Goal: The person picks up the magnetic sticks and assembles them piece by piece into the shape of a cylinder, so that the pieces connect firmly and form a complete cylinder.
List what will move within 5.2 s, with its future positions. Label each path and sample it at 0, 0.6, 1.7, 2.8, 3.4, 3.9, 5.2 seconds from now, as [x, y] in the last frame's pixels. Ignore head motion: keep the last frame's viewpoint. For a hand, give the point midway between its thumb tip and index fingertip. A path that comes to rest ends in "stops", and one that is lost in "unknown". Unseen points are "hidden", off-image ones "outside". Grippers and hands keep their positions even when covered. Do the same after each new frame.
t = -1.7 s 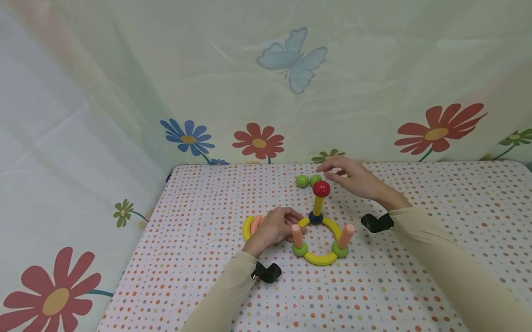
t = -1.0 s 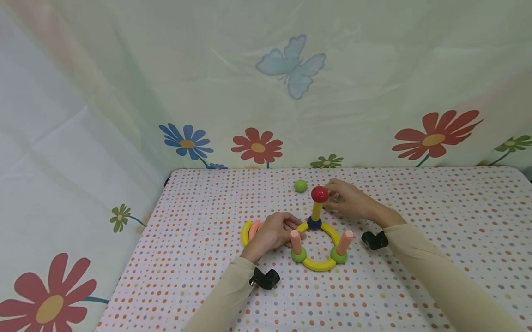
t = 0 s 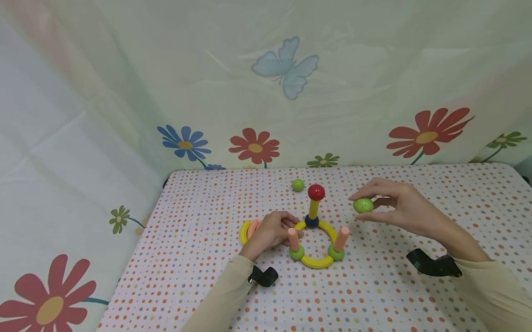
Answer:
green magnetic ball: [363, 206] [351, 225] stops
green magnetic ball: [298, 185] [298, 185] [298, 185] [287, 195] [281, 218] [289, 228] [292, 224]
left hand: [311, 229] [311, 229] [312, 229] [304, 196] [301, 221] [310, 235] [313, 247]
right hand: [366, 211] [354, 239] [356, 251] [352, 254] [351, 253] [352, 254] [349, 250]

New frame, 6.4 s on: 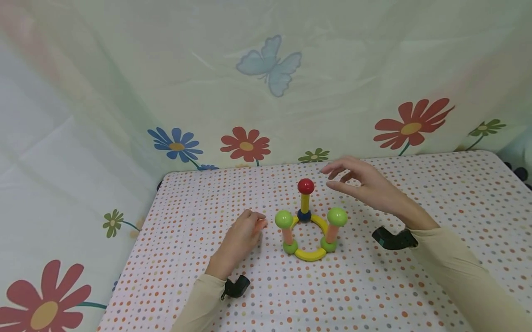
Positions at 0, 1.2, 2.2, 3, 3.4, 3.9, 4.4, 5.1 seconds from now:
green magnetic ball: [338, 217] [338, 217] [338, 217] [338, 217] [337, 216] [330, 234] [291, 230] [286, 227]
green magnetic ball: [283, 219] [283, 219] [283, 219] [283, 219] [284, 218] [288, 202] [307, 187] [303, 188]
pink curved magnetic stick: [260, 224] [284, 195] [287, 194] [285, 194] [285, 194] [306, 188] [329, 196] [318, 197]
left hand: [276, 225] [298, 197] [299, 194] [292, 240] [305, 240] [304, 228] [312, 213] [273, 216]
right hand: [337, 181] [313, 191] [314, 190] [326, 203] [313, 215] [330, 221] [338, 241] [334, 188]

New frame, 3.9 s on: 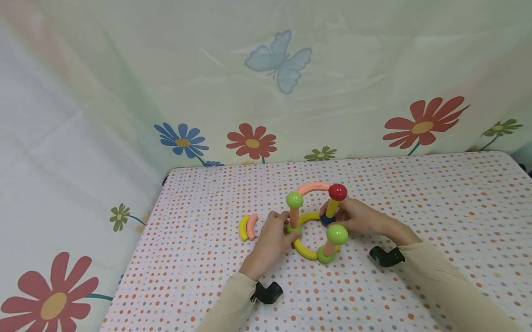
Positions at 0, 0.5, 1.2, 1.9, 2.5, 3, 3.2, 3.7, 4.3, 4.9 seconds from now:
green magnetic ball: [337, 234] [297, 228] [292, 226] [292, 226] [292, 226] [292, 226] [292, 226] [291, 226] [286, 219] [287, 219]
green magnetic ball: [294, 200] [314, 186] stops
pink curved magnetic stick: [313, 186] [338, 195] [330, 197] stops
pink curved magnetic stick: [251, 226] [251, 226] [258, 224] [265, 223] [278, 210] [288, 195] [288, 197] [288, 196] [286, 200] [290, 194]
left hand: [310, 227] [318, 212] [278, 214] [277, 223] [293, 206] [311, 190] [309, 189] [306, 190] [305, 190] [303, 233]
right hand: [336, 221] [345, 241] [342, 187] [323, 190] [321, 191] [321, 190] [323, 187] [302, 236] [298, 220] [337, 200]

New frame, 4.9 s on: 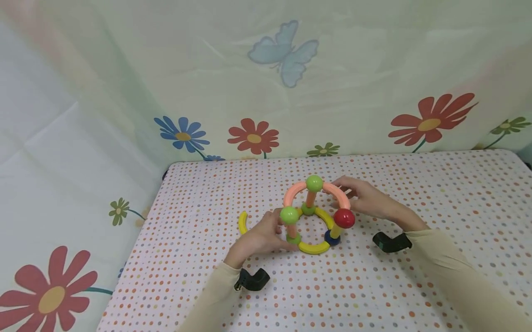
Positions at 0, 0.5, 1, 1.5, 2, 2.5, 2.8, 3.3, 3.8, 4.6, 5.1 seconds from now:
green magnetic ball: [289, 216] [290, 215] [289, 196] [306, 181] stops
green magnetic ball: [314, 184] [314, 183] [333, 191] [334, 215] stops
pink curved magnetic stick: [338, 193] [336, 192] [342, 213] [312, 229] stops
pink curved magnetic stick: [293, 191] [293, 191] [310, 183] [329, 190] stops
yellow curved magnetic stick: [242, 223] [242, 223] [242, 223] [242, 223] [242, 223] [244, 220] [248, 216] [281, 189] [284, 189] stops
left hand: [306, 230] [311, 228] [307, 222] [315, 206] [301, 209] [257, 218] [261, 216] [296, 189] [303, 185] stops
right hand: [341, 197] [317, 210] [329, 215] [341, 233] [353, 188] [319, 185] [318, 184] [317, 183] [318, 185] [293, 224] [300, 210]

